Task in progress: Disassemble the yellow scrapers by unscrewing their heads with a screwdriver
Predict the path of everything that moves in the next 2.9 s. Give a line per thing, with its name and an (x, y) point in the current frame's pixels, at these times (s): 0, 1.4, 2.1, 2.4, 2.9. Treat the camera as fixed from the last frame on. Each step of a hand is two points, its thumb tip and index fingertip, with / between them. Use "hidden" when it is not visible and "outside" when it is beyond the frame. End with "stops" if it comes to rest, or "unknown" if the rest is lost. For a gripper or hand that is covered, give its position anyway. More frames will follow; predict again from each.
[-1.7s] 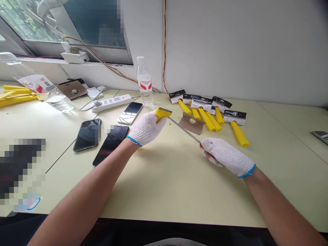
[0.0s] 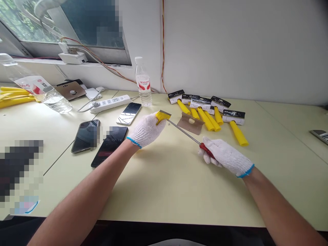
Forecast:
yellow scraper: (151, 128) hidden hidden (147, 128) (145, 133)
right hand: (198, 139)/(203, 153) (195, 144)/(203, 151) (197, 142)/(203, 151) (202, 139)/(206, 144) (191, 132)/(192, 132)

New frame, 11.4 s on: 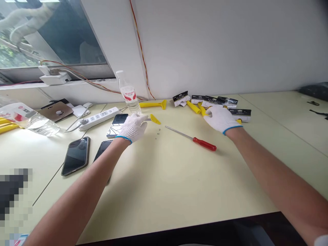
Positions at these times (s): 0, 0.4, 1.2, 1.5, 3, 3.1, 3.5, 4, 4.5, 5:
yellow scraper: (192, 107) (192, 102) (199, 94) (203, 90) hidden (169, 134) (160, 114) (116, 81) (160, 113) (145, 122)
brown cardboard sleeve: hidden hidden (184, 110) (182, 101) (173, 103) stops
black-and-white printed cardboard sleeve: (181, 99) (181, 96) (184, 88) (185, 84) hidden hidden (162, 133) (175, 117) (183, 107) (183, 107)
left hand: (145, 123)/(149, 119) (160, 124)/(163, 125) (188, 104)/(183, 103) (188, 98)/(182, 97) unknown
right hand: (202, 115)/(205, 114) (196, 107)/(200, 105) unknown

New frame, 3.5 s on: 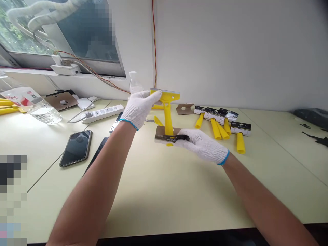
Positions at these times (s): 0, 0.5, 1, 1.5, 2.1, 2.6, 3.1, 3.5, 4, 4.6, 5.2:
red-handled screwdriver: (192, 144) (192, 144) (193, 144) (193, 144) (181, 135) (179, 140) (180, 140) (186, 143) (184, 141) (185, 144) (184, 144)
yellow scraper: (168, 118) (131, 81) (169, 117) (153, 123) (146, 129) stops
black-and-white printed cardboard sleeve: (171, 136) (182, 123) (189, 114) stops
left hand: (161, 92)/(158, 100) (90, 56)/(110, 71) (164, 93)/(162, 104) (160, 115)/(156, 120) (154, 124)/(150, 112) (155, 126)/(154, 117) (157, 126)/(155, 119) (154, 130)/(156, 119) (151, 129)/(154, 120) (153, 132)/(156, 119) (153, 132)/(155, 119)

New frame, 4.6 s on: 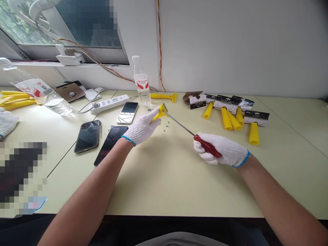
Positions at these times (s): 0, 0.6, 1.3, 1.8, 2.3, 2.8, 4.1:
left hand: (159, 122)/(162, 109) (159, 122)/(161, 109) (159, 122)/(160, 110) (160, 123)/(162, 112) (159, 123)/(162, 111) (161, 124)/(164, 116) (160, 123)/(163, 113)
right hand: (195, 134)/(197, 150) (195, 135)/(198, 146) (194, 136)/(196, 141) (195, 136)/(198, 146) stops

